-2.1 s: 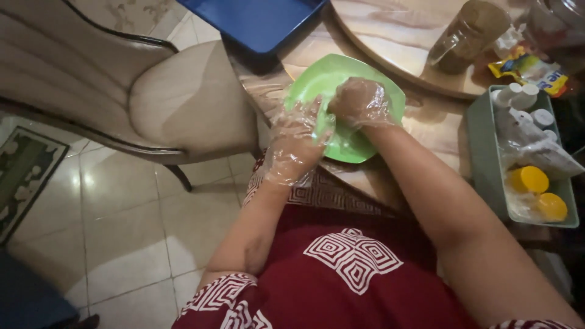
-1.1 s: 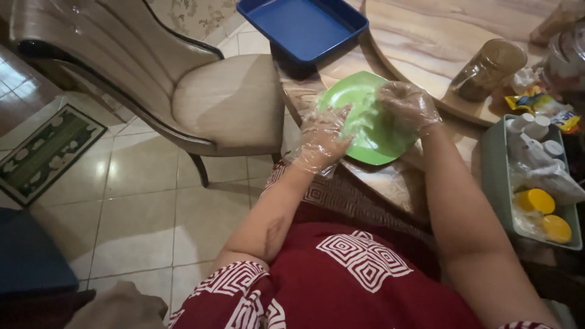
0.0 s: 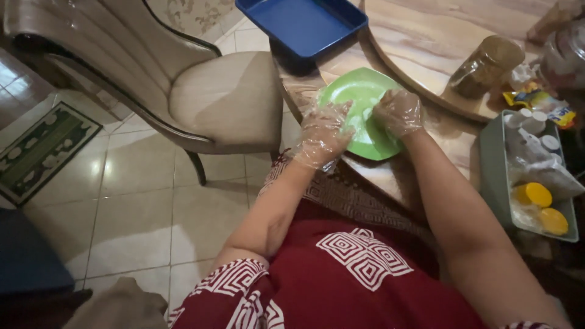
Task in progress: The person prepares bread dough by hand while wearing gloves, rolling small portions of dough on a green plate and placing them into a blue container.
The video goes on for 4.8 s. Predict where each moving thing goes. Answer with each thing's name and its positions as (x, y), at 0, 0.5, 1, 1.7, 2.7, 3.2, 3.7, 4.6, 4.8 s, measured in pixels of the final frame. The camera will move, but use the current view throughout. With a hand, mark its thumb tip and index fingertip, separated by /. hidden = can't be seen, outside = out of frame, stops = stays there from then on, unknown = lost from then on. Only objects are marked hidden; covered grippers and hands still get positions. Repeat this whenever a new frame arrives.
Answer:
brown dough portion: (384, 105) (382, 110) (365, 109) (380, 107) (372, 109) (388, 104) (375, 107) stops
left hand: (353, 132)/(349, 108) (353, 136)/(349, 107) (357, 128)/(348, 114) (358, 134)/(350, 116) (359, 129)/(346, 120) (359, 131)/(348, 115) (362, 128)/(346, 125) (367, 126)/(349, 120) (360, 128)/(345, 123)
right hand: (378, 111)/(382, 111) (381, 94)/(390, 100) (361, 114)/(370, 115) (373, 94)/(374, 96) (369, 107)/(378, 113) (374, 103)/(380, 86) (355, 123)/(373, 118) (363, 97)/(375, 103) (370, 90)/(373, 91)

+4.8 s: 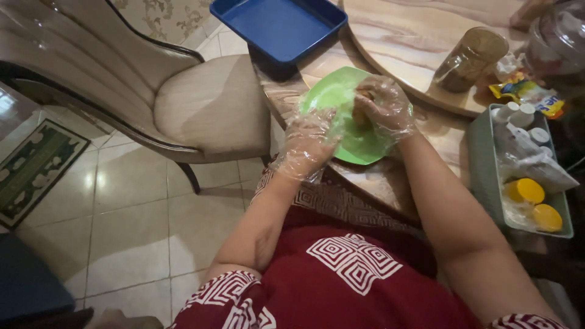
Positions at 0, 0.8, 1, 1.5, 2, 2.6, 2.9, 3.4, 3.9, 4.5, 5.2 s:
brown dough portion: (362, 106) (336, 114) (347, 114) (353, 113) (351, 109) (362, 102) (353, 107) (363, 114) (362, 115) (360, 112) hidden
left hand: (347, 135)/(332, 129) (345, 136)/(328, 136) (346, 141)/(330, 137) (347, 140)/(327, 138) (341, 142)/(328, 132) (356, 139)/(339, 129) (350, 127)/(337, 124) (342, 133)/(339, 128) (339, 138)/(336, 120) (340, 137)/(334, 115) (388, 109)/(380, 108)
right hand: (355, 94)/(359, 94) (331, 120)/(328, 106) (338, 116)/(344, 111) (343, 102)/(359, 100) (346, 102)/(356, 99) (351, 86)/(361, 91) (337, 93)/(354, 94) (354, 86)/(366, 102) (360, 92)/(359, 89) (372, 89)/(375, 65) (437, 60)/(405, 65)

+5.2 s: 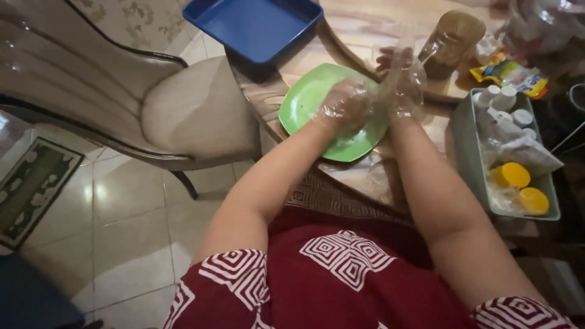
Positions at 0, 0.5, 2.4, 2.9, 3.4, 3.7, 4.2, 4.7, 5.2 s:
left hand: (370, 100)/(363, 100) (372, 82)/(368, 91) (351, 116)/(353, 115) (350, 108)/(346, 119) (364, 102)/(347, 121) (361, 100)/(348, 113) (342, 92)/(348, 87) (345, 111)/(343, 105) (337, 97)/(348, 90)
right hand: (411, 48)/(381, 54) (407, 51)/(379, 57) (375, 59)/(365, 58) (384, 67)/(366, 62) (377, 54)/(367, 65) (376, 70)/(370, 67) (366, 68)/(364, 66) (368, 59)/(367, 64) (367, 75)/(370, 67)

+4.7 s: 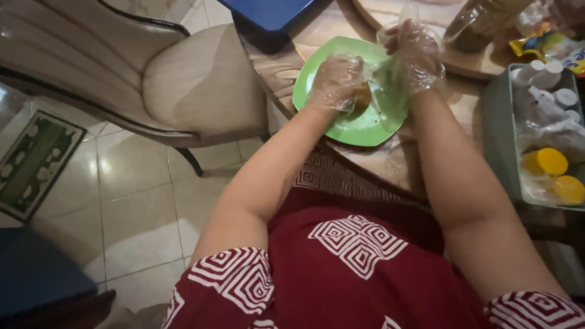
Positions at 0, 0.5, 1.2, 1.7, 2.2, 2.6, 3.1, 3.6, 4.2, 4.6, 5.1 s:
brown dough portion: (361, 95) (356, 100) (357, 108) (356, 101) (336, 93) (350, 83) (351, 82) (356, 82) (359, 87) stops
left hand: (362, 90)/(359, 83) (354, 74)/(365, 66) (377, 92)/(367, 95) (367, 76)/(361, 85) (329, 144)/(322, 120) (330, 139)/(329, 122) (330, 138)/(328, 130) (330, 138)/(330, 127) (329, 138)/(330, 131) (323, 134)/(324, 125) (325, 132)/(322, 125)
right hand: (390, 30)/(389, 36) (387, 49)/(390, 40) (411, 20)/(390, 35) (394, 38)/(393, 33) (329, 102)/(323, 84) (339, 77)/(353, 75) (342, 72)/(355, 79) (346, 69)/(357, 78) (348, 71)/(357, 73) (345, 74)/(356, 75) (350, 76)/(361, 81)

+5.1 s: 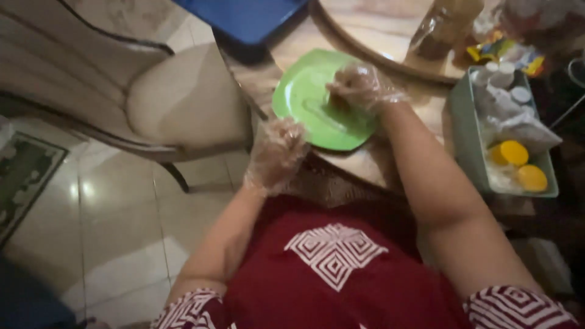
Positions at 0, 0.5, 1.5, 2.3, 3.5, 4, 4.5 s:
beige upholstered chair: (126, 99) (126, 99) (126, 99) (126, 99) (126, 99) (152, 94) (159, 100)
left hand: (307, 139)/(304, 132) (308, 140)/(306, 129) (307, 133)/(308, 133) (308, 134)/(309, 129) (226, 112)/(233, 103) outside unknown

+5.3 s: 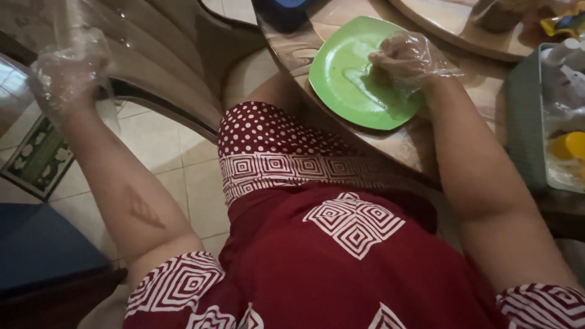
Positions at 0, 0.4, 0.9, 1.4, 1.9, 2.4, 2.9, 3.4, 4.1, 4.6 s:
left hand: (97, 33)/(74, 61) (105, 46)/(82, 56) (105, 44)/(84, 56) (95, 27)/(77, 54) (101, 54)/(86, 62) (105, 51)/(79, 52) (99, 51)/(72, 52) (106, 47)/(77, 52) (104, 50)/(81, 55) (94, 42)/(67, 54)

